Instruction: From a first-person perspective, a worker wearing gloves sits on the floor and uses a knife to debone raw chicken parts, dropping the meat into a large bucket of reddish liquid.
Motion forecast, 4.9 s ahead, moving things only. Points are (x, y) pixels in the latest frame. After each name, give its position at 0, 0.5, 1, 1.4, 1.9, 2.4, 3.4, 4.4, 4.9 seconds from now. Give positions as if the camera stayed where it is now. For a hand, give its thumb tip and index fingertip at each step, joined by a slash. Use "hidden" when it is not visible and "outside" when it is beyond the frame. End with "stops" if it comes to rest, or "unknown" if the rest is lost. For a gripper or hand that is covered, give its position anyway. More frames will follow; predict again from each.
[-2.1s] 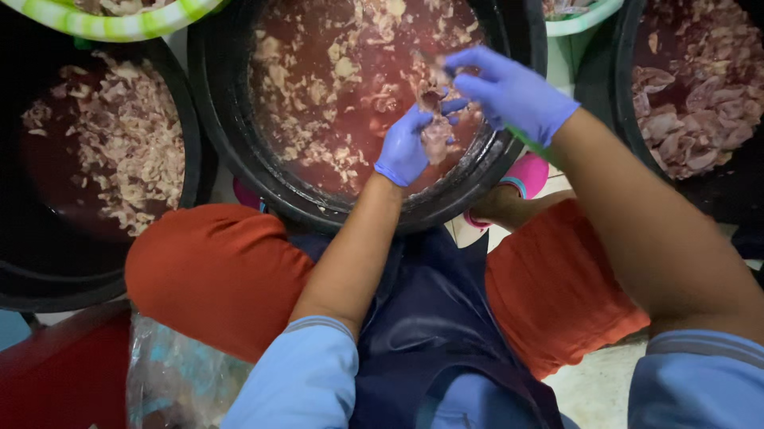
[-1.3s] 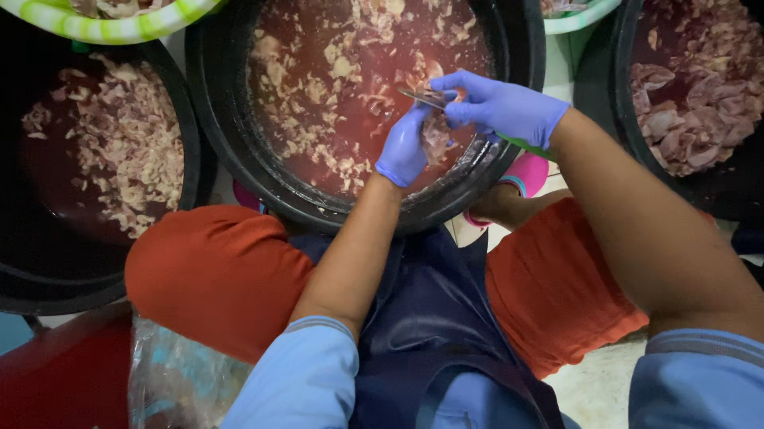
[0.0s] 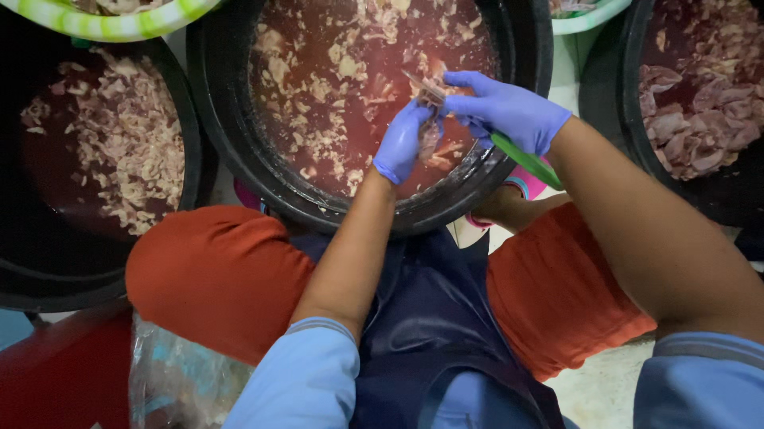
green-handled knife: (477, 125) (481, 103) (493, 60) (502, 64) (556, 47) (570, 38) (548, 58) (522, 51) (513, 42)
raw chicken piece: (431, 117) (431, 104) (420, 119) (413, 118) (375, 63) hidden hidden hidden hidden
left hand: (436, 112)/(447, 94) (434, 108)/(443, 100) (423, 112)/(435, 104) (404, 88)/(445, 85) (368, 57)/(393, 61) outside (452, 106)/(449, 96) (393, 188)/(388, 183) (395, 194)/(391, 191)
right hand: (445, 111)/(440, 86) (456, 89)/(440, 69) (478, 57)/(485, 14) (483, 70)/(482, 47) (530, 58)/(529, 21) (538, 55)/(540, 12) (531, 74)/(525, 18) (509, 71)/(502, 16) (501, 67)/(492, 9)

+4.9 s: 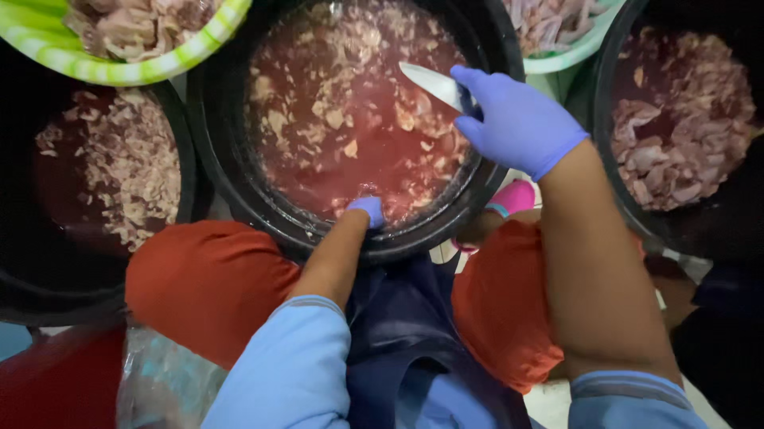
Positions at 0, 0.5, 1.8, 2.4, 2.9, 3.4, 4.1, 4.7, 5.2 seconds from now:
green-handled knife: (475, 105) (477, 99) (450, 133) (455, 138) (450, 152) (459, 161) (462, 138) (411, 130) (418, 123)
left hand: (384, 224)/(382, 220) (397, 244)/(399, 226) unknown
right hand: (464, 127)/(457, 76) (465, 123)/(460, 84) (436, 146)/(417, 139) (434, 153)/(430, 152) (446, 166)/(424, 148) (445, 169)/(438, 157) (446, 149)/(438, 132) (403, 145)/(402, 141) (385, 133)/(393, 122)

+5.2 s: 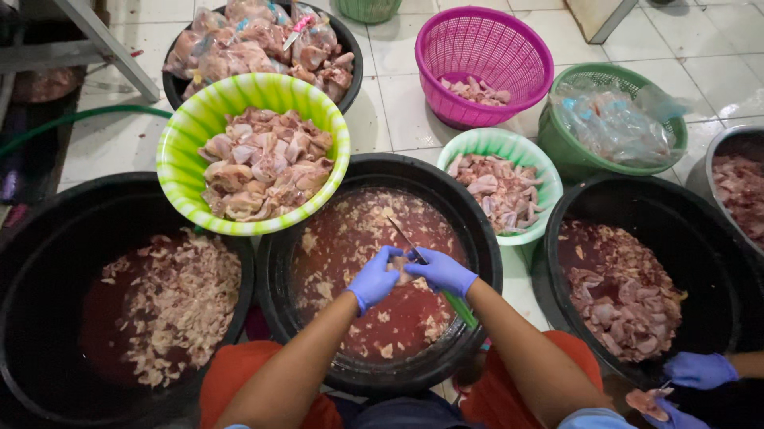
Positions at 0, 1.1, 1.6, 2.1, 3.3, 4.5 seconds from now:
green-handled knife: (430, 269) (441, 227) (432, 227) (431, 236) (406, 235) (433, 254)
raw chicken piece: (401, 268) (404, 224) (388, 223) (391, 218) (377, 223) (400, 234)
left hand: (400, 280)/(407, 259) (403, 234)/(394, 220) (396, 225)/(388, 219) (403, 233)/(390, 217) (400, 239)/(388, 217) (409, 249)/(405, 221)
right hand: (407, 274)/(411, 268) (419, 227)/(423, 225) (416, 237)/(411, 222) (429, 224)/(421, 207) (397, 244)/(399, 225) (417, 254)/(408, 228)

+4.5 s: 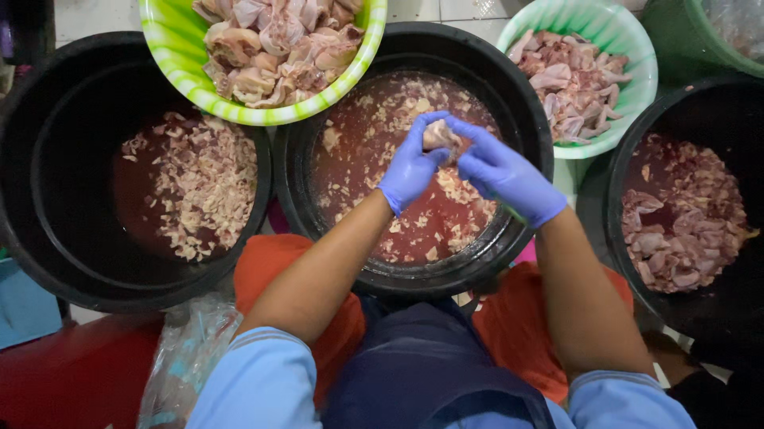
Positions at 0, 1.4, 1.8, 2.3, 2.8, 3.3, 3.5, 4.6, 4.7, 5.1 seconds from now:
green-handled knife: (480, 170) (710, 145) (723, 118) (614, 156) (589, 154) (592, 153) (585, 153) (584, 153) (587, 153) (573, 152)
raw chicken piece: (442, 138) (464, 202) (608, 46) hidden hidden hidden hidden hidden hidden hidden
left hand: (449, 158)/(450, 122) (467, 212)/(471, 201) (604, 55)/(571, 29) (382, 200)/(350, 181) (466, 181)/(447, 161) (453, 209)/(453, 189) (460, 199)/(457, 164) (438, 230)/(438, 228) (430, 220)/(427, 218) (444, 239)/(457, 220)
right hand: (460, 169)/(453, 133) (755, 111)/(735, 91) (724, 132)/(728, 111) (605, 158)/(607, 149) (578, 155)/(581, 144) (579, 156)/(583, 142) (573, 157)/(578, 143) (572, 159)/(579, 143) (573, 158)/(580, 142) (562, 159)/(567, 139)

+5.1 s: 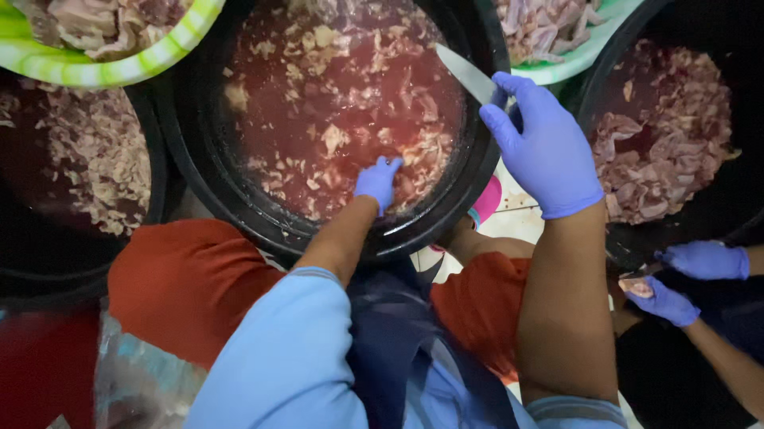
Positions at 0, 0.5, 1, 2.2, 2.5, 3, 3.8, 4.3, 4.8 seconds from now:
green-handled knife: (506, 105) (515, 109) (513, 99) (360, 119) (388, 118) (354, 172) (358, 135) (329, 149) (340, 101)
raw chicken piece with bone: hidden hidden (380, 166) (318, 96) (346, 92) (306, 102) (306, 102) (281, 108) (298, 95)
left hand: (388, 194)/(403, 170) (398, 182)/(391, 154) (398, 155)/(383, 151) (331, 117)/(307, 55) (359, 125)/(345, 89) (294, 88)/(301, 66) (327, 131)/(305, 76) (300, 106)/(291, 89) (302, 105)/(288, 100)
right hand: (490, 117)/(501, 84) (496, 118)/(507, 83) (505, 111)/(507, 85) (342, 104)/(335, 87) (370, 102)/(362, 86) (337, 169)/(312, 129) (342, 113)/(327, 99) (308, 141)/(300, 90) (327, 82)/(323, 56)

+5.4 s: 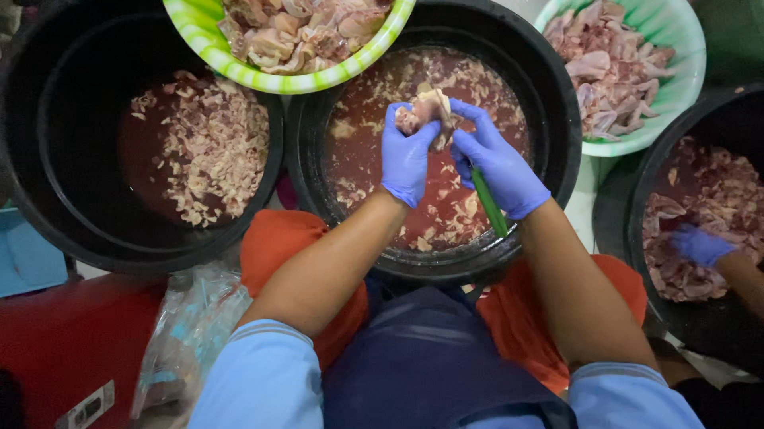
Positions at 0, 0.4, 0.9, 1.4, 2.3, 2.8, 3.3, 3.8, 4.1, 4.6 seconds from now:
green-handled knife: (468, 158) (461, 150) (476, 132) (478, 139) (483, 163) (510, 130) (466, 149) (512, 129) (527, 136) (475, 155)
raw chicken piece with bone: (427, 117) (429, 119) (445, 108) (443, 120) (443, 127) (444, 136) (440, 135) (451, 148) (440, 132) (430, 118)
left hand: (443, 131)/(423, 119) (447, 133)/(431, 124) (445, 130)/(427, 119) (458, 136)/(455, 117) (463, 138)/(459, 123) (460, 148)/(458, 134) (455, 149)/(452, 136) (461, 156)/(462, 139) (451, 140)/(448, 120) (435, 125)/(413, 108)
right hand: (456, 139)/(451, 113) (451, 141)/(452, 121) (469, 116)/(468, 104) (468, 130)/(462, 112) (466, 148)/(461, 117) (506, 113)/(492, 93) (455, 142)/(453, 123) (507, 107)/(499, 109) (521, 110)/(537, 95) (469, 134)/(456, 121)

